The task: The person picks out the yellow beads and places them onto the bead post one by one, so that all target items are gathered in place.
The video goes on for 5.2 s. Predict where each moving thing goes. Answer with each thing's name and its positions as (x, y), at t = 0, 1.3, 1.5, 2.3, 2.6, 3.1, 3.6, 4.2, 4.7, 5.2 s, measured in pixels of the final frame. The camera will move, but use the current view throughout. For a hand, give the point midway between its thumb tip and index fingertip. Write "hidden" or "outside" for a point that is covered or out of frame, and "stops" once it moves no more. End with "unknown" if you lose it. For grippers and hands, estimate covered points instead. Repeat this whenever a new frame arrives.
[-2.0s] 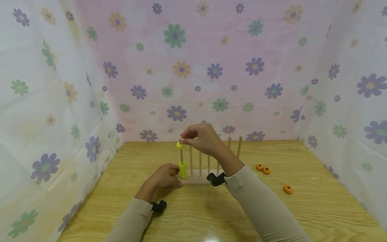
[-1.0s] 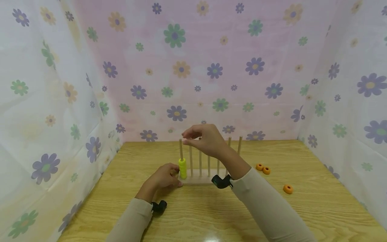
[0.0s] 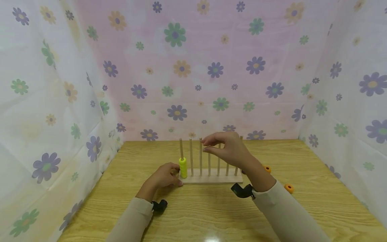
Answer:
right hand: (207, 149) (234, 160) (236, 161) (247, 165) (251, 165) (255, 170) (256, 173) (257, 174) (258, 176) (258, 177)

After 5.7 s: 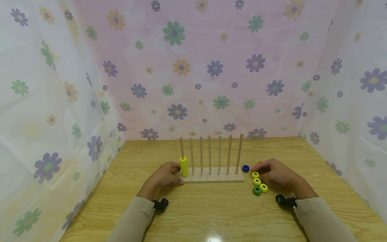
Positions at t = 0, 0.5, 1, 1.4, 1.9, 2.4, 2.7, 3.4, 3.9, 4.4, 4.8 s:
yellow bead: (255, 175) (255, 175) (256, 172) (256, 169) (255, 163) (254, 158) (253, 153) (251, 146) (250, 141) (248, 138) (245, 135)
right hand: (259, 176) (259, 176) (258, 173) (258, 171) (258, 164) (257, 159) (256, 155) (254, 148) (253, 144) (250, 140) (248, 137)

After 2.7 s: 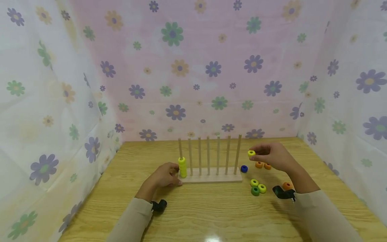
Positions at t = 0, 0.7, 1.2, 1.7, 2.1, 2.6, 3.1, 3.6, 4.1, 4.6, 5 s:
yellow bead: (251, 153) (249, 146) (248, 141) (246, 138) (243, 135) (239, 133) (232, 131) (226, 130) (217, 130) (208, 131) (203, 130)
right hand: (254, 155) (252, 149) (251, 144) (248, 141) (246, 138) (242, 135) (235, 134) (229, 133) (219, 133) (210, 133) (205, 133)

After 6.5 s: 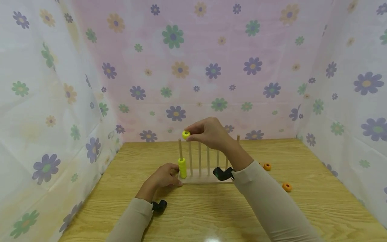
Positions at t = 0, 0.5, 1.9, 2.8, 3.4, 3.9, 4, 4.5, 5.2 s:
yellow bead: (186, 134) (181, 136) (180, 137) (179, 137) (178, 139) (179, 139) (178, 139) (182, 157) (182, 157)

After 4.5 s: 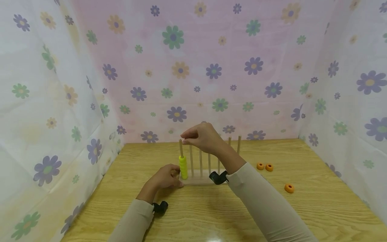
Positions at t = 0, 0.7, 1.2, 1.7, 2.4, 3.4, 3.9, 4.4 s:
right hand: (185, 140) (193, 137) (205, 138) (217, 142) (230, 151) (244, 162) (250, 167) (254, 172)

